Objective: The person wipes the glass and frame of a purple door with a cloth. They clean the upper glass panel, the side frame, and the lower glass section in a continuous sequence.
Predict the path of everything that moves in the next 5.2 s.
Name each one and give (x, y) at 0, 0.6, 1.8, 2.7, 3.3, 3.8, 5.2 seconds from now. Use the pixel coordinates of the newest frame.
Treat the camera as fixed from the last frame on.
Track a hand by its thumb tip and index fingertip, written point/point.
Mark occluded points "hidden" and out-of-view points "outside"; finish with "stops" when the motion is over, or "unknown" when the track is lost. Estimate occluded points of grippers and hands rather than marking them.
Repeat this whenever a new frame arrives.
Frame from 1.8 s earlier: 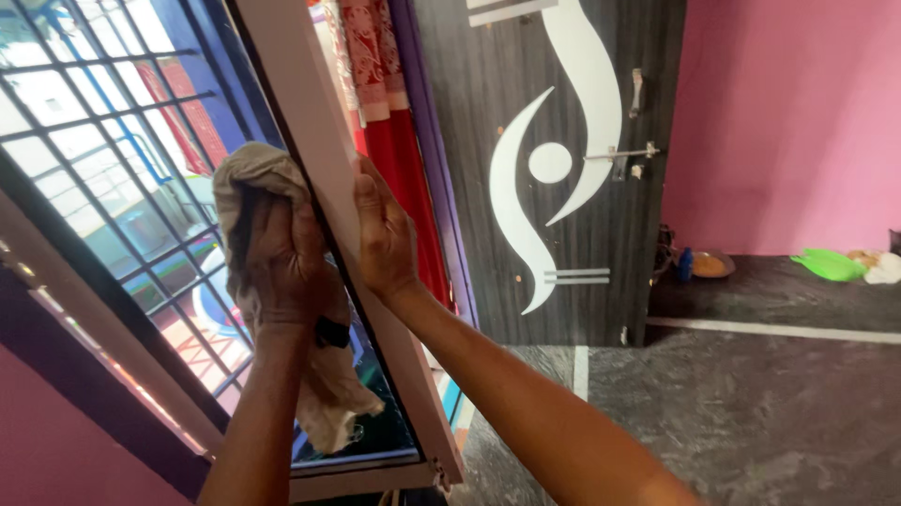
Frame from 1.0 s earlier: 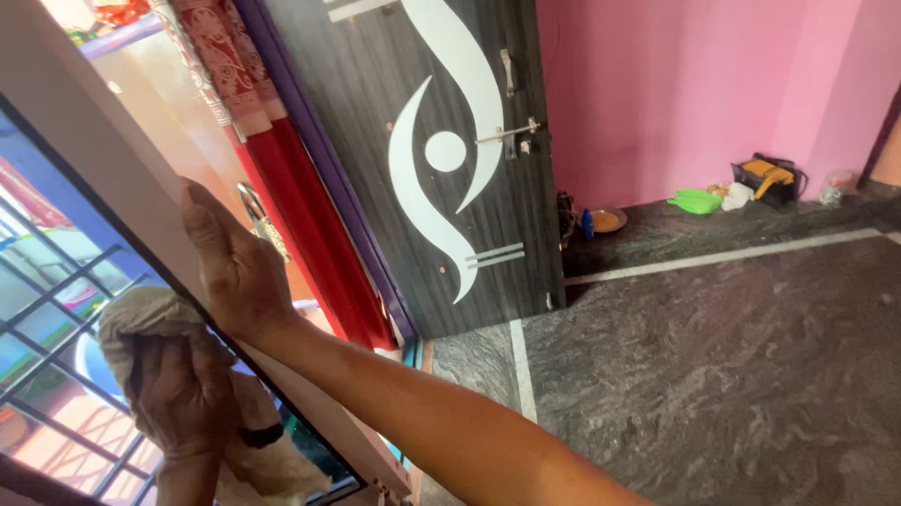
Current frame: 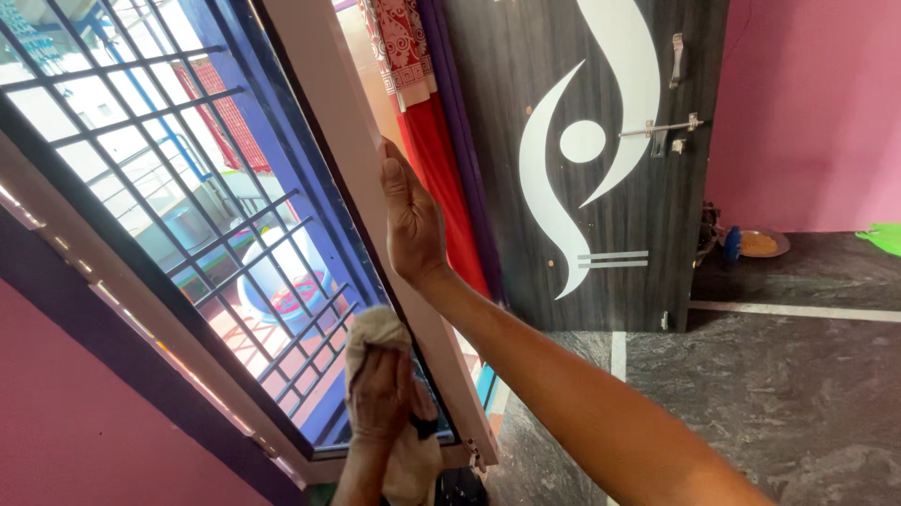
beige cloth with dark trim: (397, 405) (393, 399) (348, 353) (355, 328) (351, 353) (301, 303) (282, 293)
hinged glass shutter with pale frame: (225, 176) (228, 180) (221, 188) (204, 193) (179, 171) (146, 188) (187, 201)
left hand: (397, 343)/(393, 321) (396, 349)/(395, 326) (357, 300)/(357, 289) (314, 248)/(308, 240) (348, 289)/(352, 276) (304, 221)/(297, 203) (228, 189)/(227, 167)
right hand: (392, 168)/(383, 142) (395, 171)/(386, 144) (394, 170)/(383, 142) (389, 178)/(382, 152) (383, 172)/(377, 146) (380, 166)/(375, 153) (338, 149)/(344, 161)

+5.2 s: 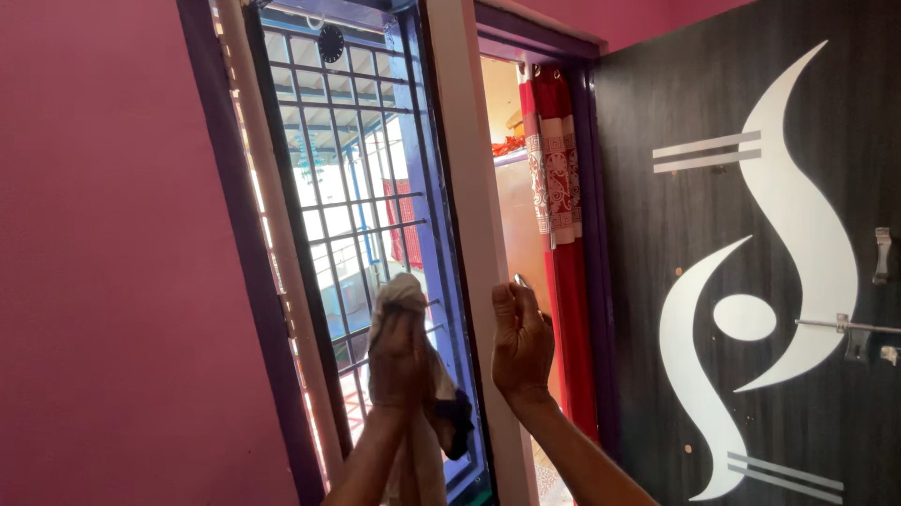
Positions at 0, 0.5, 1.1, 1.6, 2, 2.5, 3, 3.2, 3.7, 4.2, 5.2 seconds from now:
beige cloth with dark trim: (420, 394) (417, 399) (417, 339) (384, 285) (364, 233) (377, 215) (410, 270) (382, 272) (386, 299) (435, 333) (419, 414)
hinged glass shutter with pale frame: (380, 302) (372, 290) (391, 262) (366, 267) (354, 260) (348, 256) (371, 263) (366, 265) (369, 255) (368, 247) (403, 280)
left hand: (408, 298)/(413, 281) (418, 302)/(420, 290) (413, 247)/(415, 234) (395, 202)/(396, 193) (374, 125)/(385, 125) (380, 112)/(388, 105) (394, 190)/(399, 180) (392, 177)/(403, 174) (371, 183)/(385, 186) (424, 239)/(424, 231) (502, 367)/(499, 353)
right hand: (501, 289)/(500, 294) (506, 275)/(511, 273) (499, 196)/(511, 177) (492, 128)/(505, 121) (487, 132)/(507, 120) (482, 126)/(509, 112) (491, 127)/(514, 115) (488, 124)/(511, 108) (494, 131)/(515, 116) (495, 134)/(516, 119) (503, 140)/(496, 147)

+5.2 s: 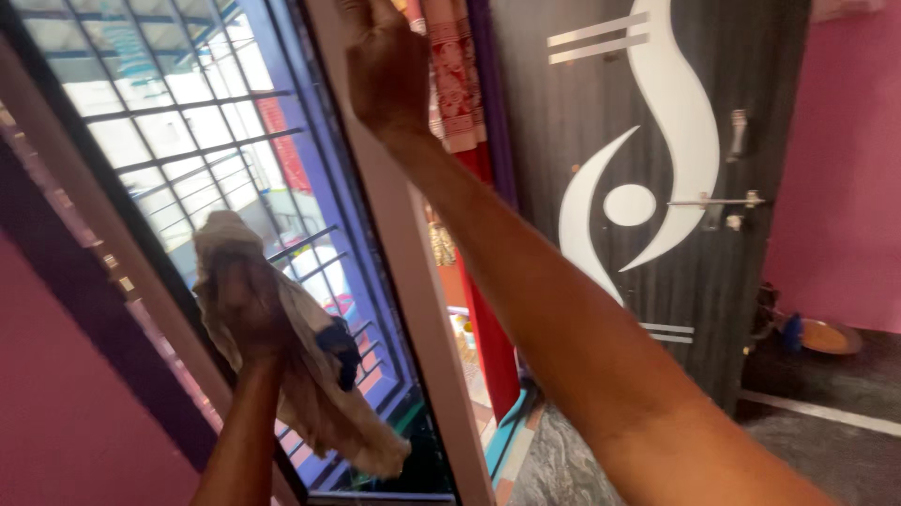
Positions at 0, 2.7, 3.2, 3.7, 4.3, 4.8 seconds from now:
beige cloth with dark trim: (296, 349) (408, 401) (374, 372) (377, 353) (371, 339) (370, 346)
hinged glass shutter with pale frame: (246, 190) hidden (317, 253) (343, 265) (305, 246) (300, 251)
left hand: (391, 283)/(387, 268) (408, 332)/(407, 323) (382, 308)/(382, 298) (389, 316)/(385, 309) (380, 291)/(382, 287) (384, 308)/(383, 308)

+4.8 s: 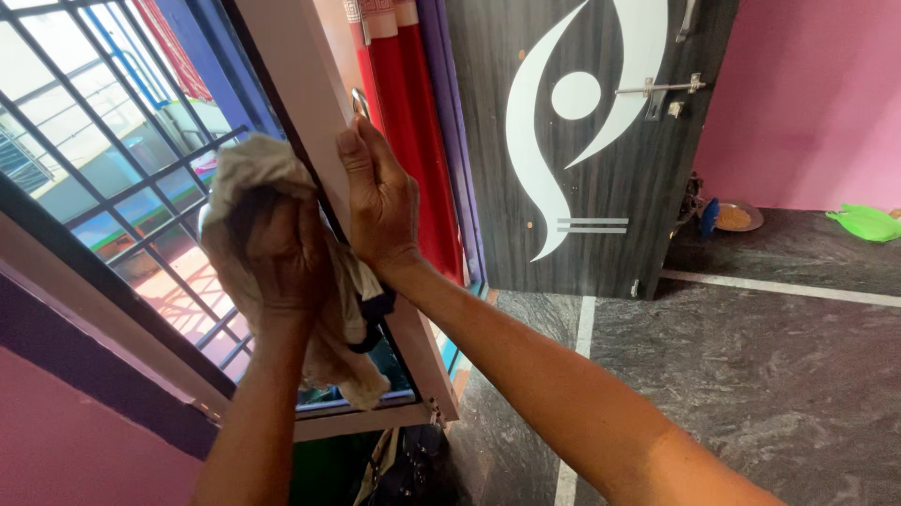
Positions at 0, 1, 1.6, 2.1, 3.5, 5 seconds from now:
beige cloth with dark trim: (303, 274) (367, 397) (384, 380) (351, 397) (336, 420) (343, 412)
hinged glass shutter with pale frame: (176, 155) (184, 227) (225, 248) (228, 267) (219, 281) (235, 260)
left hand: (314, 229)/(313, 229) (354, 345)/(341, 333) (319, 356)/(320, 349) (333, 342)/(325, 331) (305, 359)/(317, 367) (312, 358)/(312, 352)
right hand: (349, 140)/(355, 120) (356, 177)/(366, 145) (369, 169)/(374, 132) (380, 165)/(378, 127) (358, 192)/(366, 149) (408, 310)/(418, 267)

